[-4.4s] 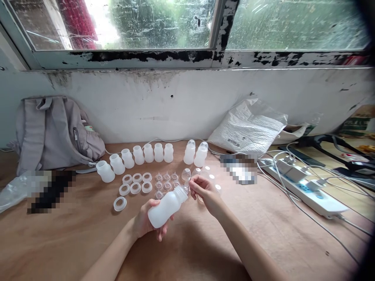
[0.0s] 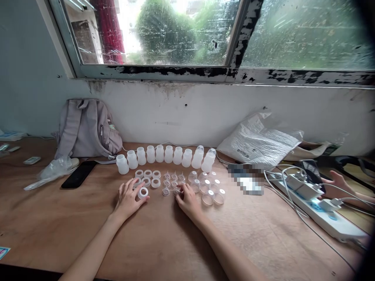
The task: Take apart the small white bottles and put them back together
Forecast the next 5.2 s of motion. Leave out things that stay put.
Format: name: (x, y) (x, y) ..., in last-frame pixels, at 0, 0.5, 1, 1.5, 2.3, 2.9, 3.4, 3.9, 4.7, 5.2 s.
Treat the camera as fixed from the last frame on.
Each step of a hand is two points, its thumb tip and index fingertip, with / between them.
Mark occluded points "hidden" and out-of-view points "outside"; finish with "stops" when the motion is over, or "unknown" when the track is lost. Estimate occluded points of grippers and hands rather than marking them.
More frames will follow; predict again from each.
white plastic bottle: (197, 158) (197, 158) (197, 158) (197, 158) (198, 157) (179, 203) (185, 210) (178, 223) (172, 208) (180, 211)
white screw ring: (199, 151) (199, 151) (199, 151) (199, 151) (207, 152) (189, 196) (196, 199) (193, 209) (181, 190) (191, 198)
clear silicone nipple: hidden hidden hidden hidden hidden hidden hidden (201, 203) (185, 183) (194, 195)
clear bottle cap: (200, 148) (200, 148) (200, 148) (200, 148) (211, 151) (194, 193) (201, 199) (207, 190) (199, 196) (198, 196)
left hand: (146, 196)/(145, 184) (146, 195)/(143, 180) (146, 194)/(143, 179) (147, 195)/(146, 179) (148, 194)/(148, 181) (184, 214)/(184, 199) (191, 215)/(192, 206) (178, 214)/(192, 221) (171, 196)/(184, 199) (187, 215)/(188, 199)
right hand: (179, 193)/(177, 188) (179, 194)/(175, 188) (177, 192)/(175, 187) (186, 165)/(183, 157) (202, 151)/(206, 146) (189, 185)/(191, 194) (197, 185)/(197, 195) (206, 179)/(205, 178) (194, 188)/(192, 187) (183, 191)/(189, 199)

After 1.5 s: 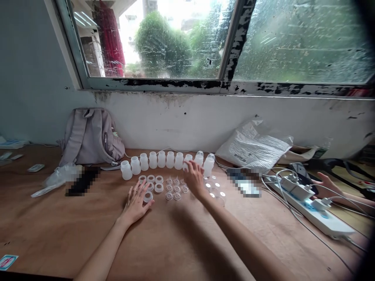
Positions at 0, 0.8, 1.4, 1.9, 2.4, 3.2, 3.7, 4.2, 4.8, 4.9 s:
white plastic bottle: (198, 161) (199, 162) (182, 206) (188, 212) (183, 224) (176, 210) (185, 213) (183, 219) (171, 212) (174, 213)
white screw ring: (199, 157) (207, 157) (192, 199) (199, 201) (197, 210) (185, 193) (194, 200) (196, 201) (185, 197) (188, 197)
clear silicone nipple: hidden hidden hidden hidden (203, 205) (188, 186) (197, 198) (199, 198) (190, 190) (193, 193)
clear bottle cap: (200, 154) (210, 156) (196, 196) (203, 202) (209, 193) (201, 199) stops
left hand: (151, 200)/(150, 184) (154, 198)/(153, 186) (189, 216)/(188, 202) (196, 216)/(196, 208) (183, 215)/(196, 222) (176, 199)/(188, 201) (192, 216)/(191, 202) (188, 212)/(193, 218) (170, 197)/(187, 210) (173, 199)/(188, 212)
right hand: (188, 170)/(184, 162) (202, 156)/(205, 152) (192, 188)/(193, 196) (199, 188)/(199, 197) (207, 182)/(206, 181) (196, 191)/(194, 191) (186, 194)/(192, 201) (189, 194)/(196, 203) (197, 186)/(197, 189) (197, 186)/(197, 190)

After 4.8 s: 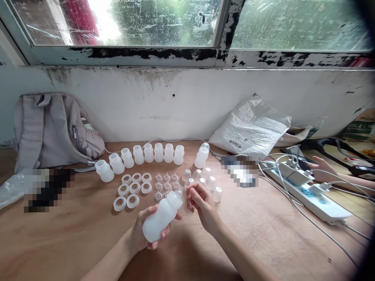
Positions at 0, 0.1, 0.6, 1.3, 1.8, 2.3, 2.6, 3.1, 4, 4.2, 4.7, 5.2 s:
white plastic bottle: (159, 221) (162, 221) (163, 218) (153, 191) (178, 178) (187, 159) stops
white screw ring: (175, 201) (178, 203) (180, 196) (168, 222) (167, 225) (167, 223) (166, 222) (151, 203) (157, 206) (158, 208) (158, 211) (147, 205)
clear silicone nipple: (181, 192) (185, 196) (186, 190) (169, 217) (167, 221) (168, 219) (168, 217) (153, 200) (160, 203) stops
left hand: (157, 204)/(178, 217) (160, 206)/(180, 218) (161, 205)/(179, 212) (156, 200)/(151, 186) (159, 206)/(155, 191) (171, 230)/(170, 208) (171, 229)/(170, 210) (157, 202)/(153, 195) (158, 208)/(164, 199) (160, 210)/(165, 201) (161, 215)/(162, 204) (151, 208)/(150, 198)
right hand: (189, 189)/(189, 191) (189, 189)/(189, 193) (192, 186)/(189, 186) (172, 210)/(172, 201) (189, 179)/(188, 177) (190, 153)/(189, 153) (189, 152)/(190, 152) (157, 202)/(158, 194) (163, 207)/(162, 200) (165, 210)/(162, 201) (169, 213)/(163, 203) (165, 207)/(161, 197)

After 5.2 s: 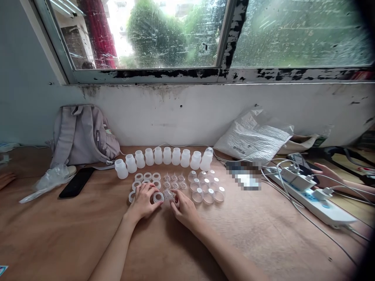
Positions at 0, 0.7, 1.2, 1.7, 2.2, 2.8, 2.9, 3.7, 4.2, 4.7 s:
white plastic bottle: (206, 161) (206, 161) (206, 161) (206, 161) (206, 161) (206, 161) (206, 161) (206, 161) (177, 188) (174, 223)
clear silicone nipple: (171, 199) (167, 204) (182, 192) stops
clear bottle cap: (210, 151) (210, 151) (210, 151) (210, 151) (210, 151) (210, 151) (210, 151) (209, 152) (194, 171) (191, 214)
white screw ring: (209, 154) (209, 154) (209, 154) (209, 154) (209, 154) (209, 154) (209, 154) (199, 165) (189, 176) (184, 215)
left hand: (161, 202)/(160, 193) (164, 201)/(165, 198) (160, 196)/(160, 187) (160, 197)/(160, 187) (160, 197)/(159, 186) (160, 195)/(159, 186) (160, 194)/(160, 186) (165, 197)/(166, 189) (174, 206)/(166, 185) (175, 231)/(178, 209)
right hand: (174, 201)/(170, 192) (170, 203)/(168, 199) (181, 192)/(179, 193) (187, 190)/(185, 185) (186, 189)/(184, 190) (186, 189)/(184, 187) (187, 187)/(185, 184) (207, 154)/(203, 149) (186, 173)/(188, 167) (185, 204)/(190, 213)

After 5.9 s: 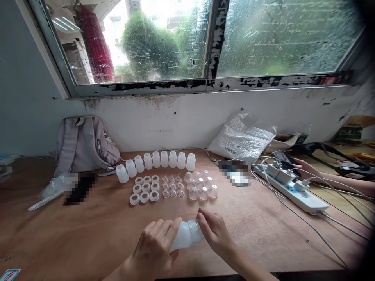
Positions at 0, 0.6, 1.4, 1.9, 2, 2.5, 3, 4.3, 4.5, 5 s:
white plastic bottle: (182, 236) (178, 242) (165, 231) (151, 209) (150, 209) (152, 210) (174, 202) (170, 211) (171, 211) (172, 208)
clear bottle cap: (200, 229) (199, 233) (202, 215) (221, 176) (219, 175) (216, 173) (213, 175) stops
white screw ring: (195, 231) (193, 236) (175, 223) (153, 195) (151, 195) (154, 196) (182, 193) (180, 193) (181, 194) (187, 184)
clear silicone nipple: hidden hidden (182, 219) (154, 190) (153, 189) (155, 189) (184, 190) (184, 188) (185, 189) (190, 182)
left hand: (174, 244)/(183, 220) (177, 260)/(184, 243) (158, 239)/(165, 216) (157, 209)/(154, 205) (156, 208)/(154, 205) (158, 209)/(156, 206) (181, 208)/(179, 193) (169, 201)/(182, 207) (170, 202)/(183, 208) (171, 199)/(182, 202)
right hand: (197, 214)/(205, 227) (197, 216)/(202, 233) (204, 202)/(208, 220) (218, 174)/(221, 169) (217, 174)/(219, 170) (214, 170)/(215, 166) (177, 188)/(182, 193) (188, 184)/(187, 187) (187, 183)/(189, 189) (194, 180)/(193, 182)

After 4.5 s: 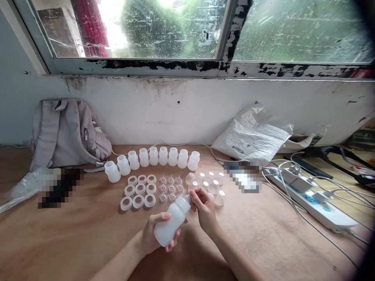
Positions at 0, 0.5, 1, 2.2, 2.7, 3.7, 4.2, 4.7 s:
white plastic bottle: (169, 224) (171, 220) (157, 192) (212, 163) (205, 164) stops
white screw ring: (183, 204) (191, 192) (177, 213) (175, 229) (176, 226) (168, 206) (171, 205) (175, 198)
clear silicone nipple: (189, 198) (196, 190) (178, 208) (175, 225) (176, 223) (165, 203) (164, 201) (164, 207)
left hand: (169, 213)/(185, 221) (170, 210)/(183, 213) (156, 193)/(161, 185) (179, 231)/(177, 206) (179, 230)/(177, 219) (163, 202)/(166, 203) (161, 200)/(163, 200) (165, 211)/(165, 206)
right hand: (192, 191)/(193, 197) (200, 187)/(199, 189) (178, 205)/(179, 208) (212, 168)/(222, 159) (206, 162)/(208, 156) (168, 211)/(165, 198) (171, 211)/(167, 198) (174, 204)/(174, 192)

